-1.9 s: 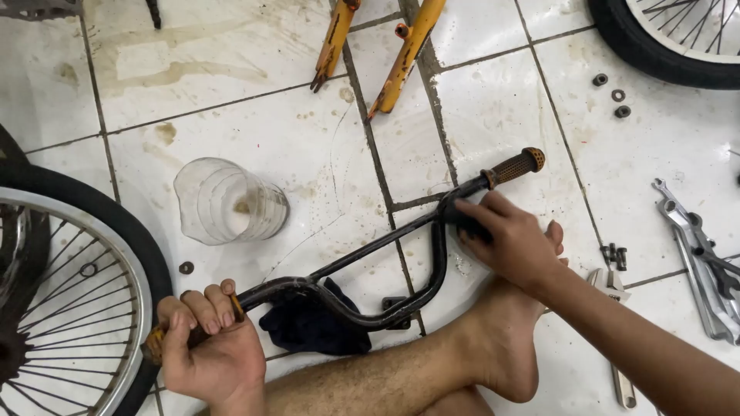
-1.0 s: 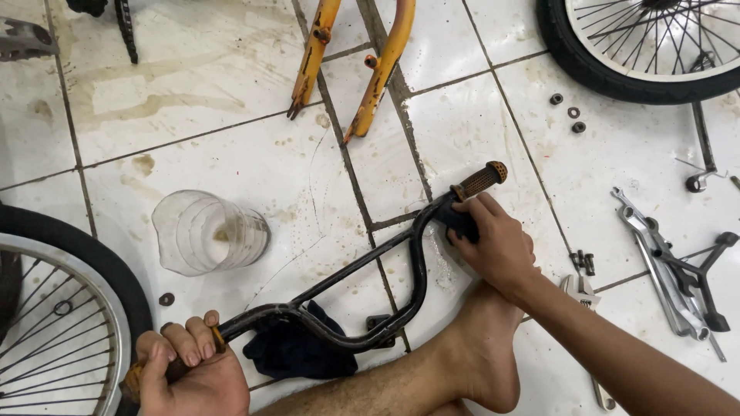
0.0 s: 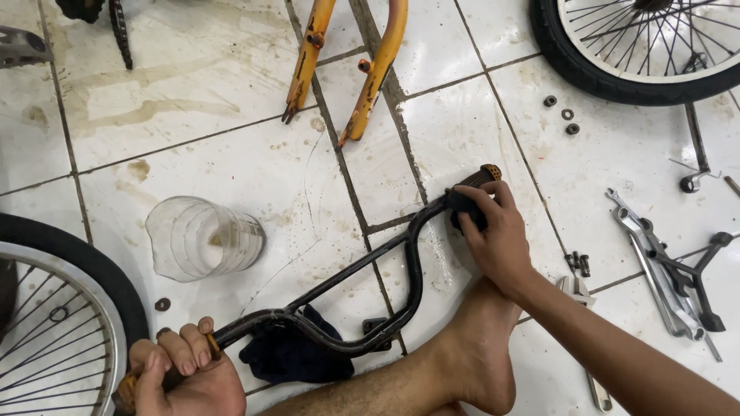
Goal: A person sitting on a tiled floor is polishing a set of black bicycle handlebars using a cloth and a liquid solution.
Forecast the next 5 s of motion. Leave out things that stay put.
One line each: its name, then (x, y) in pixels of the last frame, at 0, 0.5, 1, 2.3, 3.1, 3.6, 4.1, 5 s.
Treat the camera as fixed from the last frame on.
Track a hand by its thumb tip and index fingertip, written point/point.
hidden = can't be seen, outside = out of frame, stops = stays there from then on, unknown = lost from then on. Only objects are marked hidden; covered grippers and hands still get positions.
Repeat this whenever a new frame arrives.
black bicycle handlebar: (350, 270) (363, 282) (376, 274) (358, 284) (387, 280) (388, 271) (371, 262) (356, 263)
dark polishing cloth: (466, 208) (469, 232) (463, 227) (454, 223) (480, 220) (491, 199) (480, 202) (427, 212)
left hand: (156, 357)/(156, 371) (186, 338)/(182, 342) (200, 355)/(198, 368) (515, 379)/(523, 314) (550, 342)/(550, 271) (521, 278)/(542, 250) (293, 391)/(290, 391) (284, 390)/(269, 389)
right hand: (464, 219)/(457, 191) (463, 252)/(456, 216) (463, 241)/(460, 209) (452, 237)/(452, 202) (477, 229)/(462, 198) (493, 206)/(488, 180) (479, 209)/(483, 180) (431, 223)/(421, 194)

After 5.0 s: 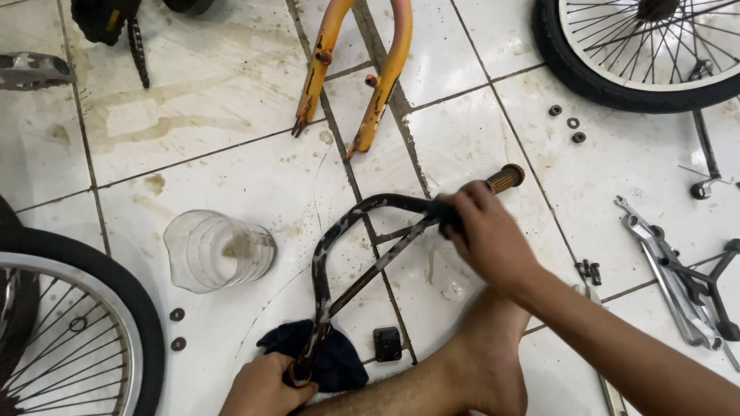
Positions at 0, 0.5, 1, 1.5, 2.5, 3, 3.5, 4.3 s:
dark polishing cloth: (447, 217) (455, 212) (459, 225) (446, 198) (372, 271) (323, 326) (341, 310) (272, 386)
left hand: (309, 392)/(294, 391) (307, 397)/(297, 398) (311, 390)/(297, 389) (308, 390)/(296, 389) (309, 391)/(282, 396) (307, 401)/(282, 400) (303, 396)/(281, 396) (284, 402)/(282, 390)
right hand: (451, 228)/(441, 200) (454, 220)/(451, 194) (459, 236)/(447, 204) (449, 201)/(446, 191) (373, 286)/(365, 256) (328, 340)/(317, 313) (340, 322)/(326, 300) (291, 405)/(272, 387)

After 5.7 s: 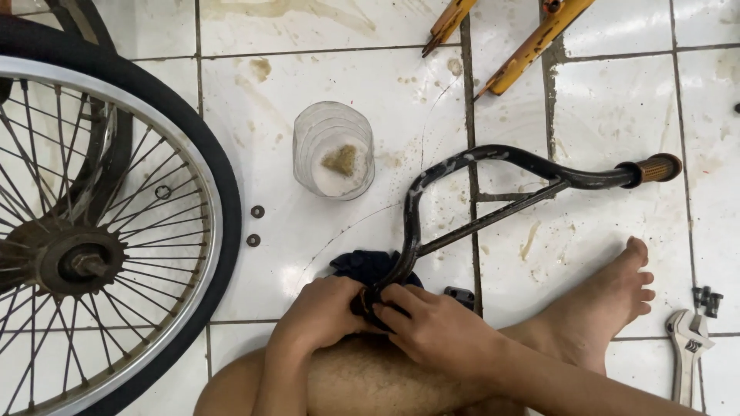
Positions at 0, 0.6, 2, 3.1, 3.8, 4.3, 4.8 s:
black bicycle handlebar: (488, 220) (499, 212) (491, 207) (545, 166) (534, 228) (540, 229) (542, 169)
dark polishing cloth: (377, 305) (439, 242) (564, 197) (510, 229) (659, 203) (667, 203) (545, 220)
left hand: (371, 331)/(363, 308) (384, 335)/(362, 325) (407, 302)/(399, 312) (405, 303)/(397, 275) (386, 282)/(394, 269) (387, 278)/(394, 268) (375, 290)/(396, 266)
right hand: (395, 333)/(378, 308) (445, 248)/(438, 226) (567, 181)/(571, 163) (523, 237)/(505, 210) (649, 211)/(657, 157) (661, 189)/(660, 146) (551, 238)/(537, 184)

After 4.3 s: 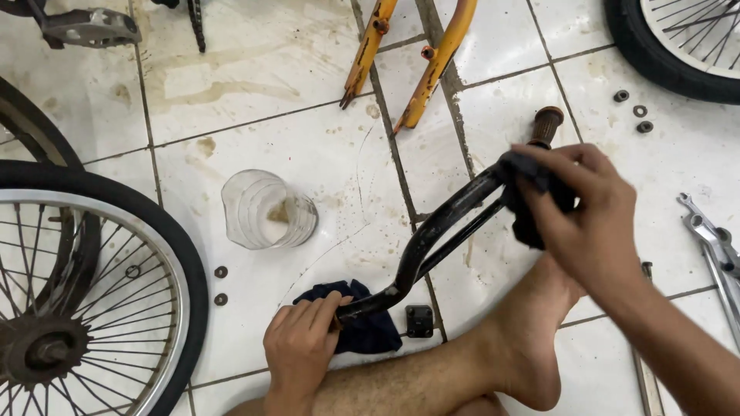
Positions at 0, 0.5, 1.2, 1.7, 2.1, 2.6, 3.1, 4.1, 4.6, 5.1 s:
black bicycle handlebar: (459, 235) (452, 181) (437, 237) (441, 228) (447, 223) (444, 230) (454, 232) (458, 224) (443, 221) (444, 222)
dark polishing cloth: (532, 196) (434, 230) (493, 173) (515, 182) (548, 167) (491, 188) (501, 247) (445, 277) (515, 205) (423, 283)
left hand: (332, 305)/(336, 295) (325, 318)/(339, 293) (325, 318)/(335, 295) (331, 316)/(333, 294) (331, 318)/(332, 298) (327, 317)/(333, 294) (328, 316)/(341, 294) (332, 319)/(344, 296) (341, 321)/(343, 300) (341, 328)/(346, 307)
right hand: (524, 185)/(514, 151) (448, 244)/(415, 202) (504, 178)/(498, 131) (523, 179)/(513, 147) (557, 167)/(535, 136) (501, 200)/(489, 172) (500, 242)/(495, 209) (451, 282)/(425, 243) (521, 206)/(500, 174) (432, 287)/(397, 257)

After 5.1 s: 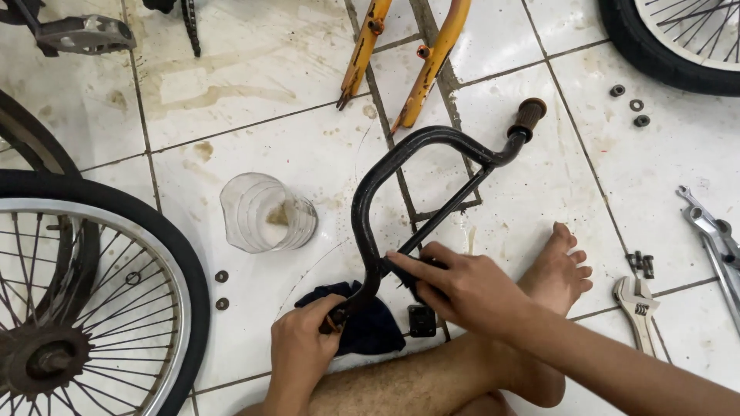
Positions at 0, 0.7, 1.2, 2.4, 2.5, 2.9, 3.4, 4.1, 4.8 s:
black bicycle handlebar: (439, 216) (464, 237) (454, 236) (424, 175) (461, 223) (450, 237) (455, 221) (406, 212) (409, 210)
dark polishing cloth: (419, 277) (424, 304) (510, 222) (423, 223) (400, 260) (505, 212) (382, 251) (403, 262) (465, 210)
left hand: (338, 325)/(344, 303) (337, 315)/(345, 298) (342, 315)/(347, 300) (344, 327)/(359, 306) (343, 330)/(357, 303) (346, 325)/(360, 308) (352, 328)/(359, 301) (337, 326)/(330, 296) (356, 334)/(351, 326)
right hand: (427, 281)/(392, 252) (434, 311)/(414, 277) (517, 221)/(504, 183) (434, 194)/(406, 208) (406, 235)/(387, 246) (518, 189)/(503, 156) (395, 273)/(364, 245) (411, 262)/(378, 227) (467, 195)/(463, 197)

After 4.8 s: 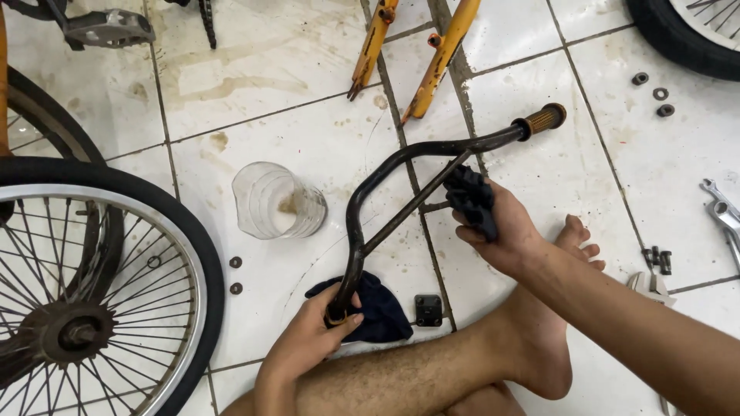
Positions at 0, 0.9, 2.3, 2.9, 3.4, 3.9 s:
dark polishing cloth: (472, 201) (464, 246) (455, 205) (467, 201) (393, 260) (419, 240)
left hand: (361, 321)/(357, 313) (359, 318)/(359, 312) (360, 319)/(357, 310) (358, 320)/(357, 312) (354, 319)/(354, 310) (338, 331)/(335, 309)
right hand: (474, 186)/(469, 187) (463, 223)/(445, 230) (462, 204)/(444, 170) (475, 203)/(456, 167) (401, 263)/(377, 226) (427, 242)/(399, 211)

